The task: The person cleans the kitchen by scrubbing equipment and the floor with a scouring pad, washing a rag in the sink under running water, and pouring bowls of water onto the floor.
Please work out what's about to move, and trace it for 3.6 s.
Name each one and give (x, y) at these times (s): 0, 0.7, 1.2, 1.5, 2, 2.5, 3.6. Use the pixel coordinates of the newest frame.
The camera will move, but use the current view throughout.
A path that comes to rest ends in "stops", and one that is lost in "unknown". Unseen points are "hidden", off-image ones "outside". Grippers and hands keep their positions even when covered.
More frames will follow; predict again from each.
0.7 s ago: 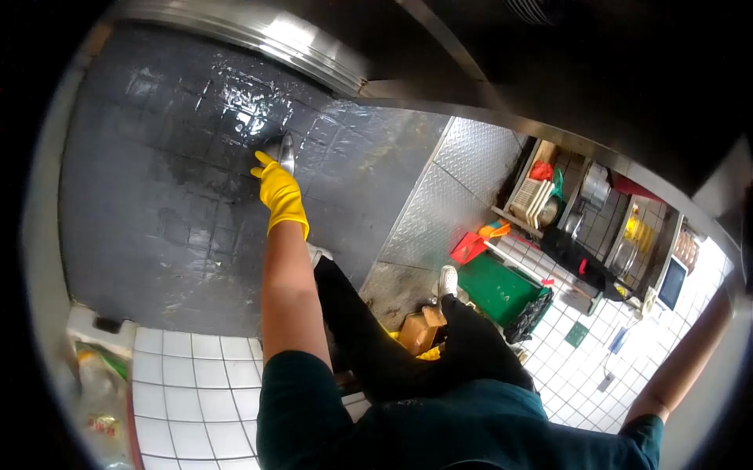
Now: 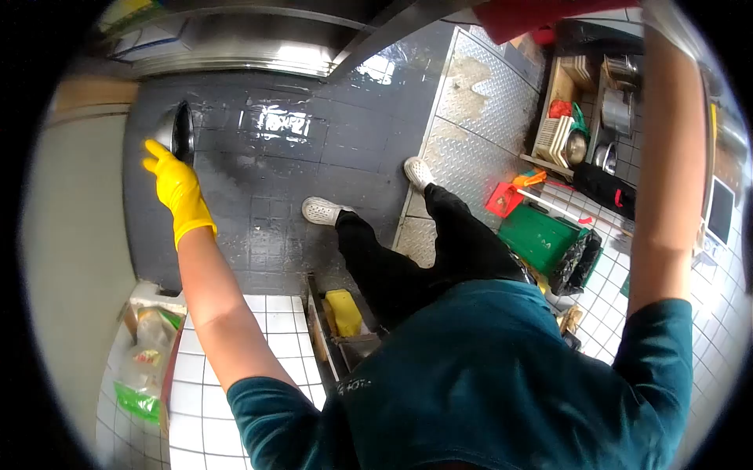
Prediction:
small stainless steel bowl: (178, 133) (393, 400) (490, 460) (528, 417) (508, 399) (503, 397) (487, 420)

